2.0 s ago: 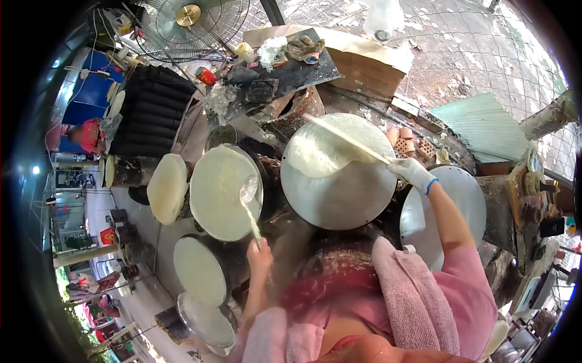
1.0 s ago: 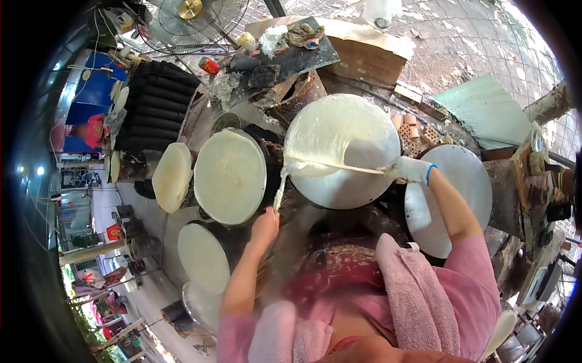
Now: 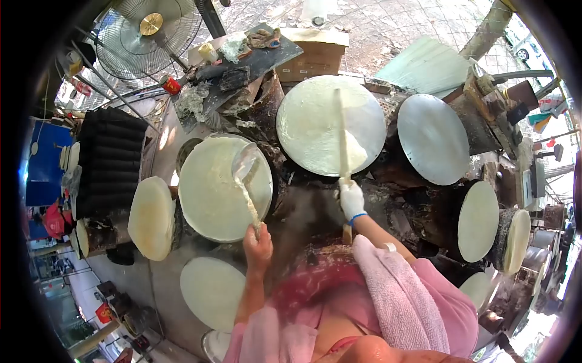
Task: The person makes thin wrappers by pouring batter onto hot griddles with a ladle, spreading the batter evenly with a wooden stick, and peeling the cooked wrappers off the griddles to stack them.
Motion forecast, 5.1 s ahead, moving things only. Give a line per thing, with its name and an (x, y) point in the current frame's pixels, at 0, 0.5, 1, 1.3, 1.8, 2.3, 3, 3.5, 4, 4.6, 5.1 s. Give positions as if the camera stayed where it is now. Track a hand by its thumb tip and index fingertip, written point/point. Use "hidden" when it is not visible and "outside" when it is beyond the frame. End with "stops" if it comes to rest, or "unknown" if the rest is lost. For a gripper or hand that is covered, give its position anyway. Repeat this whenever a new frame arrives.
metal ladle: (245, 188) (286, 180) (302, 180) (298, 191) (323, 155) (352, 102) (326, 120) (453, 112) (456, 112) (406, 102) (400, 119)
long flat wooden stick: (344, 154) (340, 166) (366, 139) (365, 87) (386, 134) (390, 149) (368, 147) (465, 154) (467, 152) (468, 154) (459, 139)
left hand: (264, 224)/(264, 232) (309, 217)/(310, 221) (324, 216)/(324, 220) (321, 223)/(323, 226) (341, 193)/(341, 199) (351, 113)/(349, 119) (310, 125)/(319, 129) (451, 120)/(447, 131) (457, 132)/(451, 125) (404, 130)/(401, 133) (405, 147)/(404, 153)
right hand: (342, 178)/(339, 186) (372, 189)/(375, 190) (394, 174)/(397, 159) (380, 112)/(384, 104) (401, 165)/(396, 159) (395, 187)/(394, 179) (371, 177)/(371, 172) (456, 193)/(460, 188) (461, 182)/(462, 178) (469, 176)/(468, 174) (467, 164)/(464, 160)

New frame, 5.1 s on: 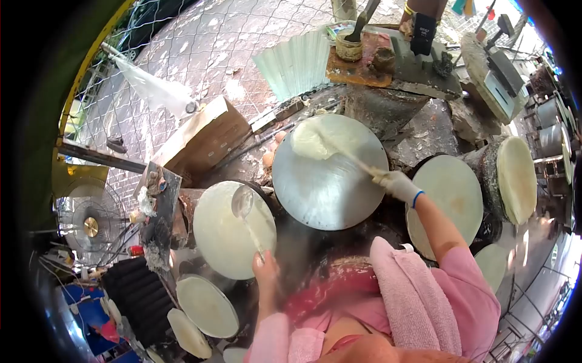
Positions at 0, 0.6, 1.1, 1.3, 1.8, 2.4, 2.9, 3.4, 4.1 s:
metal ladle: (248, 225) (258, 234) (257, 236) (259, 214) (293, 232) (240, 240) (249, 258) (281, 265) (288, 264)
long flat wooden stick: (350, 156) (334, 169) (332, 149) (333, 183) (343, 196) (301, 207) (346, 214) (362, 171) (343, 143)
left hand: (267, 249)/(269, 255) (278, 258)/(282, 263) (275, 260)/(276, 265) (274, 239)/(271, 245) (299, 262)/(292, 264) (255, 269)/(256, 271) (266, 284)/(268, 287) (301, 288)/(302, 289) (310, 291)/(310, 292)
right hand: (375, 181)/(374, 173) (378, 181)/(373, 175) (372, 161)/(368, 157) (378, 180)/(376, 180) (390, 195)/(383, 193) (308, 234)/(311, 235) (354, 236)/(361, 236) (389, 203)/(394, 205) (368, 161)/(368, 143)

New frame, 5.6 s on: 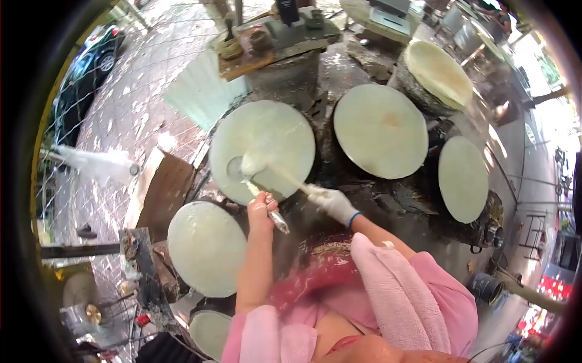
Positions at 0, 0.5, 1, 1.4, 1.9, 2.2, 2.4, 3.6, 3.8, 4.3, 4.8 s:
metal ladle: (253, 189) (222, 191) (296, 173) (331, 167) (308, 266) (291, 336) outside outside outside outside outside
long flat wooden stick: (293, 180) (274, 197) (443, 182) (433, 129) (402, 64) (317, 118) (227, 278) (187, 350) (181, 349) outside outside
thin round wrapper: (380, 131) (380, 131) (380, 131) (381, 132) (383, 129) (373, 147) (300, 178) (232, 328) (232, 325) (223, 347) outside
thin round wrapper: (211, 333) (211, 333) (211, 333) (211, 333) (211, 333) (211, 333) (211, 333) hidden hidden outside outside
left hand: (261, 190)/(266, 194) (221, 213)/(232, 217) (277, 192)/(296, 191) (319, 199)/(339, 192) (313, 296)/(329, 283) (301, 351)/(310, 344) outside outside outside outside outside
right hand: (312, 197)/(310, 189) (307, 219)/(307, 206) (444, 221)/(454, 211) (441, 151)/(445, 142) (426, 112)/(425, 102) (407, 153)/(399, 133) (325, 258)/(305, 247) (197, 337)/(182, 332) (194, 337)/(180, 329) outside outside

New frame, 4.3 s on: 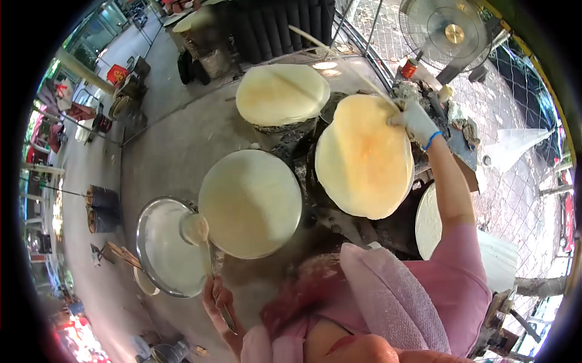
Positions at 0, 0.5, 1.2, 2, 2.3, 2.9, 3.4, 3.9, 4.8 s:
metal ladle: (205, 256) (198, 281) (178, 295) (187, 251) (190, 285) (123, 325) (107, 284) (292, 256) (364, 116)
long flat wooden stick: (350, 71) (227, 39) (244, 124) (231, 263) (221, 302) (227, 296) (249, 279) (376, 244) (397, 172)
thin round wrapper: (365, 156) (336, 67) (281, 93) stops
thin round wrapper: (365, 160) (335, 68) hidden hidden hidden hidden hidden hidden hidden
left hand: (204, 279)/(214, 275) (205, 300)/(212, 294) (184, 309)/(191, 307) (182, 267)/(183, 267) (193, 297)/(199, 304) (129, 335)/(137, 337) (118, 295)/(127, 299) (269, 260)/(282, 271) (365, 147)/(360, 141)
right hand: (389, 121)/(387, 111) (282, 33)/(279, 33) (265, 120)/(264, 114) (250, 305)/(255, 291) (246, 328)/(252, 316) (267, 334)/(268, 322) (273, 323)/(280, 309) (372, 294)/(380, 283) (393, 199)/(389, 199)

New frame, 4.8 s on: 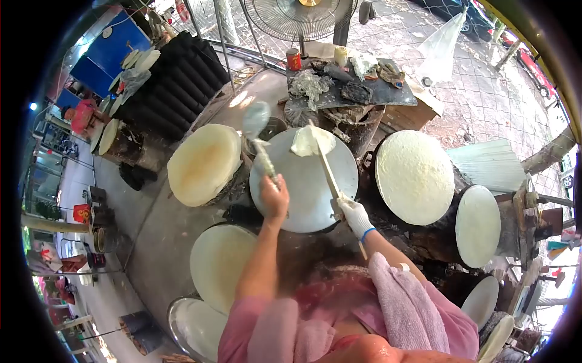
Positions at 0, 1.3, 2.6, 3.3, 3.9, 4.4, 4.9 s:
metal ladle: (261, 150) (242, 226) (246, 237) (282, 239) (225, 254) (239, 271) (269, 268)
long flat wooden stick: (328, 172) (318, 146) (299, 159) (323, 195) (271, 214) (307, 220) (335, 181)
left hand: (280, 176)/(273, 173) (267, 249)/(270, 253) (267, 256)/(270, 261) (290, 268)/(284, 270) (248, 285)/(248, 290) (262, 298)/(262, 299) (298, 292)/(298, 294)
right hand: (338, 200)/(338, 199) (355, 163)/(351, 160) (338, 155)/(331, 155) (366, 184)/(356, 183) (286, 241)/(292, 239) (326, 242)/(334, 240) (364, 204)/(370, 204)

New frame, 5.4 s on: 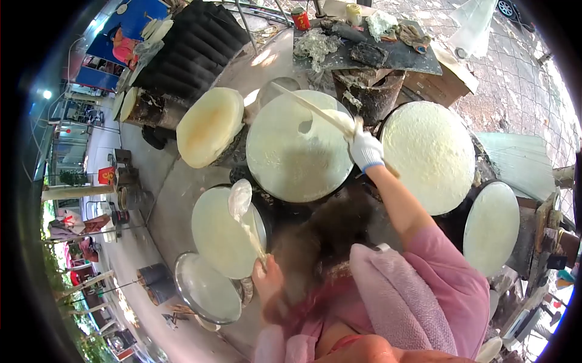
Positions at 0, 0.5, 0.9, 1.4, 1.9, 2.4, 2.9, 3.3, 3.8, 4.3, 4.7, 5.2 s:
metal ladle: (248, 227) (259, 214) (270, 165) (280, 164) (258, 159) (429, 293) (474, 356) (486, 331) (500, 306) (502, 312) (490, 310) (480, 309)
long flat wooden stick: (323, 115) (354, 154) (339, 149) (331, 166) (308, 173) (441, 296) outside (463, 348) (463, 348) (471, 338) (478, 329) (474, 331)
left hand: (269, 256)/(270, 259) (279, 244)/(281, 249) (282, 188)/(284, 195) (289, 172)/(289, 178) (251, 172)/(259, 179) (408, 298)/(401, 307) (472, 357)/(465, 356) (474, 336)/(478, 328) (484, 312)/(483, 310) (484, 325)/(481, 325) (472, 322)/(469, 323) (464, 322)/(459, 323)
right hand: (349, 138)/(361, 122) (364, 194)/(365, 186) (363, 187)/(361, 181) (343, 206)/(343, 199) (326, 212)/(331, 206) (408, 327)/(416, 319) outside (445, 353)/(445, 350) (449, 355)/(449, 356) (451, 351)/(453, 348) (454, 350)/(456, 345) (453, 355)/(453, 349)

